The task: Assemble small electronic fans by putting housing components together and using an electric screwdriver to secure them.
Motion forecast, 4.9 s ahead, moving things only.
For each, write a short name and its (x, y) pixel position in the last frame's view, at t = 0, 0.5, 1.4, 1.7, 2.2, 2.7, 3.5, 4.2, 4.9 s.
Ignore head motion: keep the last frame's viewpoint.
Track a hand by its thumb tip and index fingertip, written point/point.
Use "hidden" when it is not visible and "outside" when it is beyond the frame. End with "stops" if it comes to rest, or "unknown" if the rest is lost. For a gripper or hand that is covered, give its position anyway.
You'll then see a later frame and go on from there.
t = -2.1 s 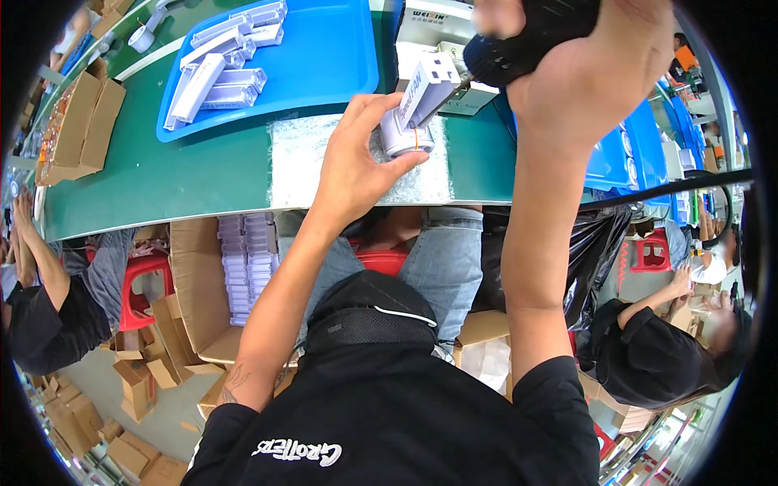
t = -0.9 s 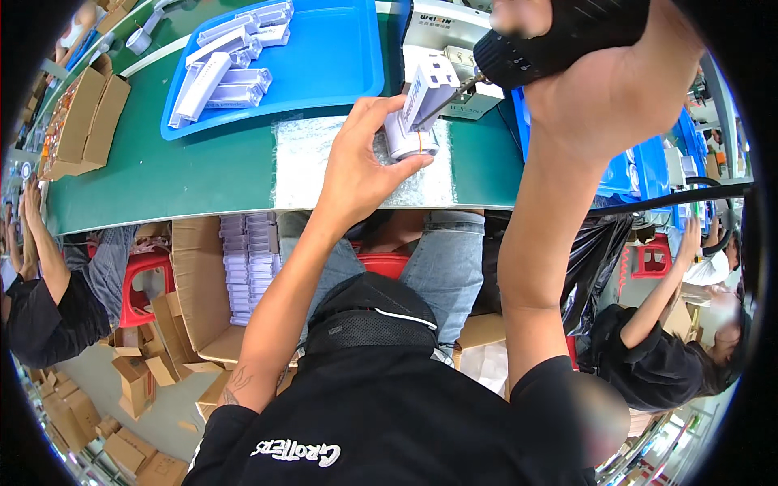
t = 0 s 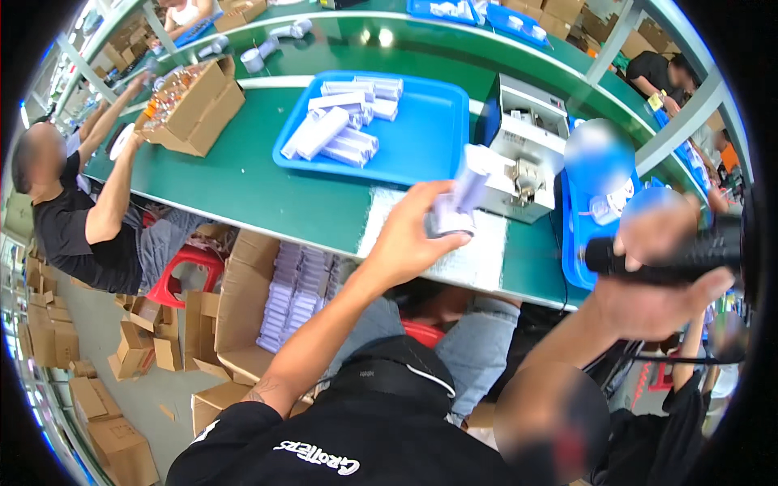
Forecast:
white fan assembly with handle: (459, 199) (369, 47) (409, 57) stops
black electric screwdriver: (675, 255) (627, 136) stops
white Speed FAN handle housing: (322, 132) (322, 132) (337, 137) (476, 227) (457, 236) (464, 254) (459, 189) (503, 233) (523, 224)
round white fan head with wire: (604, 209) (604, 209) (604, 209) (604, 209) (604, 209) (626, 232) (488, 276) (470, 251) (491, 247)
left hand: (466, 236)/(451, 185) (396, 49)/(372, 58) (331, 157)/(348, 127) (458, 236)/(486, 217) (467, 248)/(470, 230) (471, 267)/(470, 247) (479, 204)/(471, 180) (477, 262)/(482, 214) (499, 271)/(503, 218)
right hand: (718, 272)/(690, 175) (543, 248)/(530, 245) (517, 280)/(533, 253) (485, 245)/(507, 217) (651, 248)/(658, 227) (643, 235)/(633, 224) (481, 236)/(485, 229) (491, 245)/(500, 229) (510, 231)/(515, 222)

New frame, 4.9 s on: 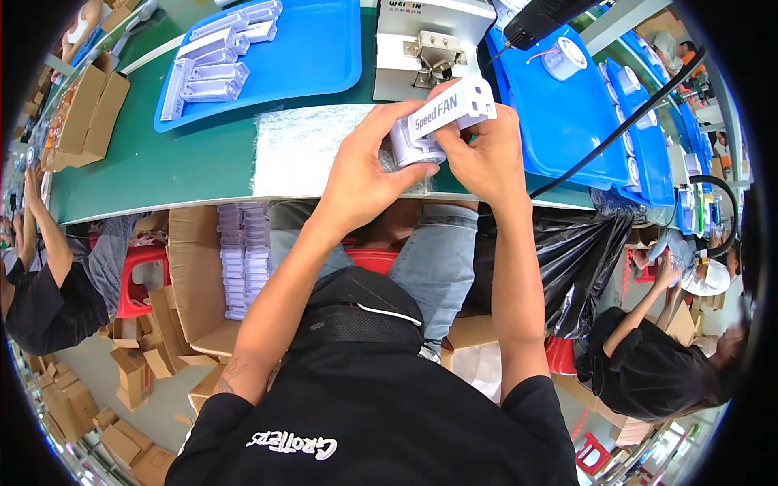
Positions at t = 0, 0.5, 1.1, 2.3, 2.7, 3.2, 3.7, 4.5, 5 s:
black electric screwdriver: (545, 17) (545, 17) (545, 17) (545, 17) (545, 17) (545, 17) (545, 17) outside (614, 23)
white Speed FAN handle housing: (450, 109) (446, 117) (441, 118) (450, 107) (460, 124) (469, 136) (452, 111) (447, 122) (398, 91)
round white fan head with wire: (413, 145) (415, 146) (409, 144) (416, 151) (421, 152) (420, 157) (416, 147) (420, 157) (387, 132)
left hand: (431, 172)/(422, 107) (434, 175)/(422, 110) (440, 162)/(426, 109) (439, 168)/(426, 111) (440, 170)/(436, 113) (439, 170)/(436, 119) (427, 161)/(426, 114) (436, 183)/(425, 118) (406, 157)/(387, 98)
right hand: (433, 119)/(438, 108) (433, 134)/(428, 107) (440, 125)/(439, 101) (475, 161)/(473, 153) (464, 128)/(473, 92) (458, 149)/(450, 127) (464, 175)/(475, 153) outside unknown

